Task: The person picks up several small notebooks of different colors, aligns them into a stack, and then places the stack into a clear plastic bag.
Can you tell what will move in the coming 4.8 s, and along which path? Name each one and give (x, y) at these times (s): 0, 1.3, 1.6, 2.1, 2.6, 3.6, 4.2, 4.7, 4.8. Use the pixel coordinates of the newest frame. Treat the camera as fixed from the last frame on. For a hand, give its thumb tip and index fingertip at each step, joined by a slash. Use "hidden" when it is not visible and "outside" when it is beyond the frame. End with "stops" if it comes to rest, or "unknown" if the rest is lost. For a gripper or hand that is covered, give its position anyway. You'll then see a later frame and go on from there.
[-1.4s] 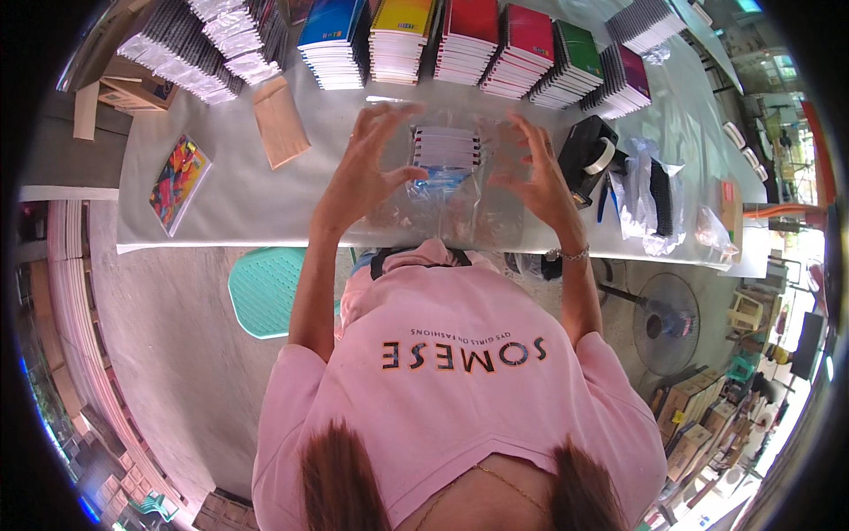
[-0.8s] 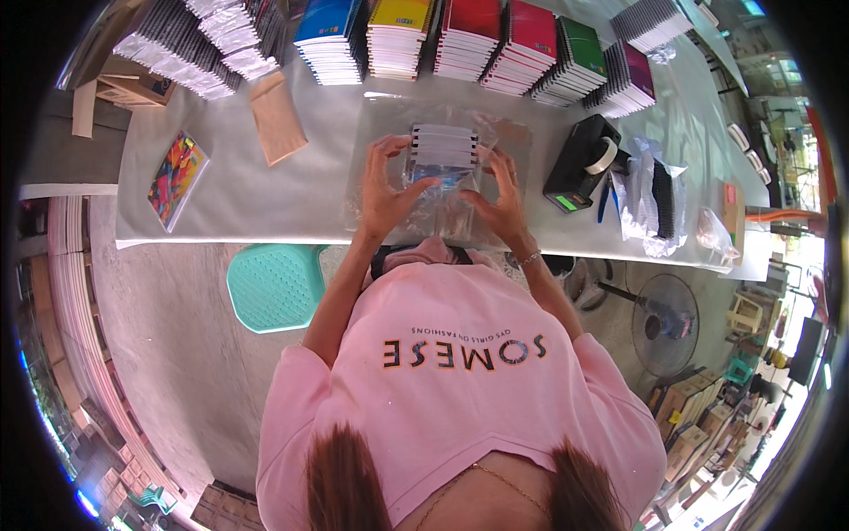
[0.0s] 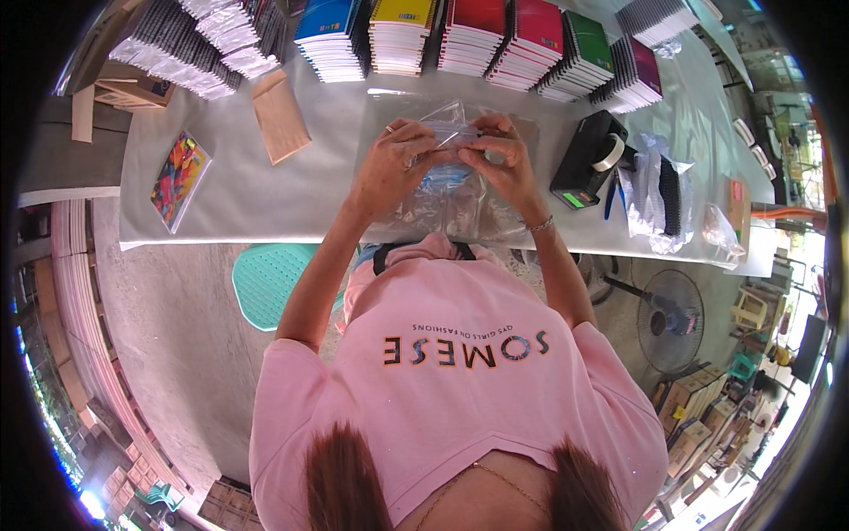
plastic-wrapped notebook bundle: (446, 151) (445, 151) (450, 153) (451, 153) (450, 154) (452, 158) (459, 157) stops
left hand: (442, 159)/(442, 144) (438, 153)/(450, 133) (436, 168)/(448, 156) (430, 167)/(445, 163) (431, 171)/(440, 169) (431, 180)/(460, 132) (475, 170)/(507, 115) (440, 187)/(432, 135) (442, 184)/(441, 128)
right hand: (461, 159)/(463, 146) (457, 170)/(456, 140) (454, 166)/(458, 145) (595, 187)/(589, 192) (574, 217)/(568, 220) (453, 170)/(452, 181) (409, 210)/(398, 204) (467, 185)/(486, 149) (469, 180)/(488, 136)

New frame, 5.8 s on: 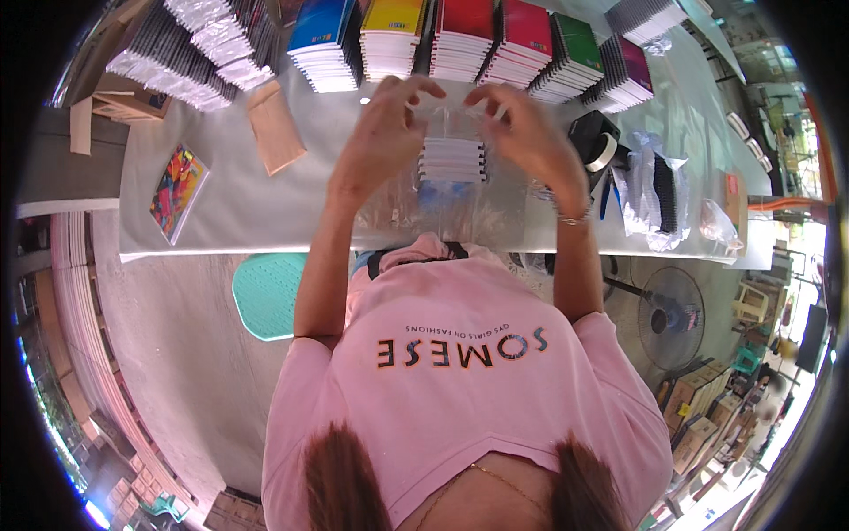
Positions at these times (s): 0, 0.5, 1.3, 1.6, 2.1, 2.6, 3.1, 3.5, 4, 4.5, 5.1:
left hand: (440, 118)/(434, 90) (384, 133)/(390, 93) (433, 188)/(423, 152) (433, 186)/(418, 149) (435, 184)/(417, 147) (435, 183)/(417, 148) (431, 181)/(437, 158) (437, 191)/(430, 150) (439, 182)/(424, 146) (434, 178)/(435, 163) (438, 145)/(427, 124)
right hand: (479, 131)/(469, 94) (528, 137)/(519, 110) (470, 198)/(485, 155) (468, 199)/(488, 151) (457, 203)/(472, 153) (468, 193)/(490, 151) (460, 184)/(457, 155) (483, 181)/(501, 138) (511, 130)/(521, 99) (458, 181)/(458, 159) (462, 142)/(461, 122)

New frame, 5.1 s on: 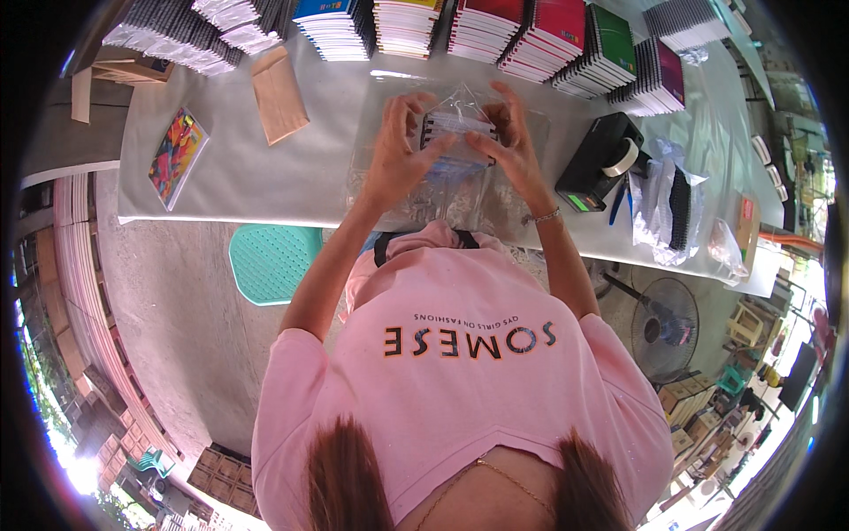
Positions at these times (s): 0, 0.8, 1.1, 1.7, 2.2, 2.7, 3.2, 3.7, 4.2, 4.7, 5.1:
left hand: (446, 131)/(436, 107) (445, 136)/(455, 122) (444, 154)/(457, 133) (443, 161)/(454, 150) (446, 159)/(451, 154) (436, 164)/(448, 163) (439, 166)/(449, 164) (437, 184)/(469, 145) (456, 167)/(468, 114) unknown
right hand: (472, 130)/(474, 107) (473, 148)/(468, 125) (461, 173)/(464, 136) (551, 168)/(576, 156) (606, 196)/(599, 195) (555, 214)/(547, 217) (462, 161)/(459, 175) (463, 166)/(460, 179) (481, 179)/(491, 204) (559, 151)/(556, 178) (504, 155)/(508, 177)

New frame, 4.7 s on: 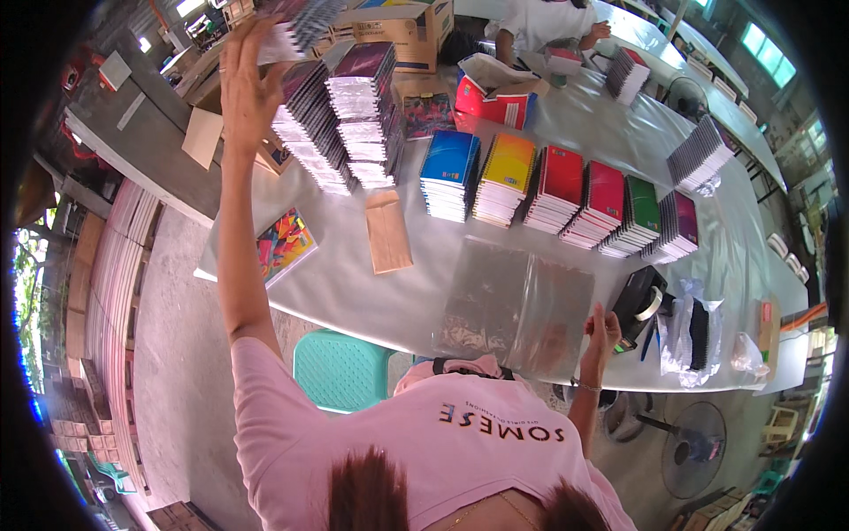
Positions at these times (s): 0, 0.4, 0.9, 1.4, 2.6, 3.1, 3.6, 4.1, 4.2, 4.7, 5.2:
plastic-wrapped notebook bundle: (295, 24) (290, 72) stops
blue spiral notebook: (448, 157) (448, 157) (448, 157) (440, 154) (445, 233) (483, 277) (503, 281) (537, 322) (550, 323) (568, 320) (567, 305)
yellow spiral notebook: (509, 162) (509, 162) (509, 162) (509, 162) (476, 180) (481, 237) (498, 240) (573, 278) (582, 268) (583, 260) (525, 251)
red spiral notebook: (561, 174) (561, 174) (561, 174) (561, 174) (561, 174) (561, 166) (573, 150) (542, 271) (548, 273) (557, 277) (556, 265)
left hand: (283, 58)/(276, 15) (292, 97)/(272, 68) (314, 133)/(301, 113) (393, 207)/(389, 197) (425, 215)/(443, 207) (472, 240)/(476, 235) (485, 237)/(496, 238) (520, 259)/(530, 257) (535, 269)/(542, 265) (550, 277)/(551, 272) (546, 260)/(545, 257)
right hand: (601, 303)/(598, 325) (559, 309)/(561, 327) (491, 218)/(502, 217) (451, 157)/(466, 126) (475, 187)/(489, 156) (537, 198)/(532, 180) (579, 167)/(577, 156) (578, 236)/(569, 236) (590, 220)/(583, 217) (609, 197)/(625, 177) (606, 204)/(611, 185)

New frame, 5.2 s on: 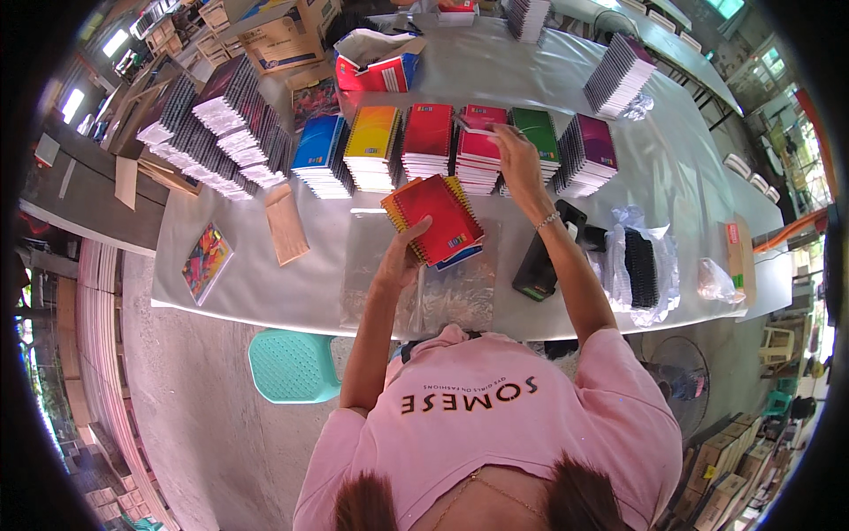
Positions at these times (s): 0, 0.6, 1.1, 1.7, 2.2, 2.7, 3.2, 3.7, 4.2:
blue spiral notebook: (459, 259) (469, 272) (478, 284) (498, 273) (484, 279) (445, 291) (391, 335) (419, 286) (421, 292)
yellow spiral notebook: (397, 212) (525, 258) (497, 216) (511, 198) (496, 211) hidden hidden hidden hidden
red spiral notebook: (438, 219) (510, 271) (493, 269) (515, 257) (500, 258) (461, 274) (407, 333) hidden hidden
pink spiral notebook: (478, 126) (472, 267) (464, 233) (505, 235) (487, 236) (457, 256) (415, 321) hidden hidden
green spiral notebook: (536, 133) (536, 133) (545, 122) (475, 218) (452, 231) (412, 242) hidden hidden hidden
purple spiral notebook: (596, 142) (596, 142) (596, 142) (596, 142) (611, 137) (442, 179) (395, 282) (436, 240) (423, 249)
left hand: (423, 217)/(432, 213) (463, 253)/(480, 253) (442, 216)/(461, 217) (459, 220)/(473, 213) (440, 234)/(454, 224) (373, 228)/(418, 223) (388, 256)/(407, 266) (409, 296)/(399, 231) (411, 302)/(399, 246)
right hand: (489, 144)/(492, 122) (529, 135)/(545, 126) (550, 126)/(565, 117) (620, 144)/(636, 148) (619, 140)/(625, 140) (486, 178)/(490, 176) (424, 312)/(410, 286) (423, 296)/(453, 243) (423, 300)/(449, 252)

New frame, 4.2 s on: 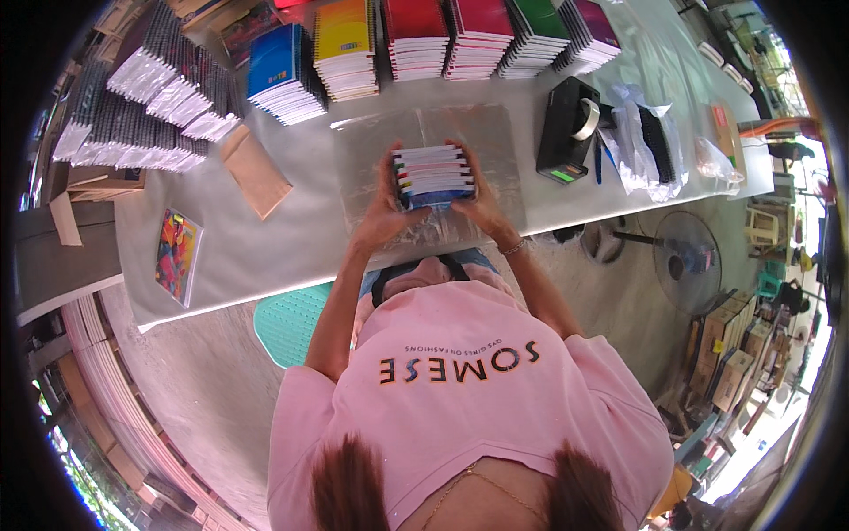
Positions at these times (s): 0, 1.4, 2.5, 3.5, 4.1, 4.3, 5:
blue spiral notebook: (439, 198) (441, 203) (441, 210) (435, 177) (430, 171) stops
left hand: (431, 212)/(400, 152) (424, 213)/(393, 162) (425, 215)/(391, 169) (425, 183)/(412, 164) (419, 179)/(400, 161) (420, 179)/(398, 161) (416, 181)/(403, 156)
right hand: (444, 206)/(458, 147) (453, 206)/(459, 159) (454, 213)/(453, 156) (459, 185)/(446, 170) (446, 175)/(449, 162) (445, 176)/(448, 170) (452, 172)/(458, 150)

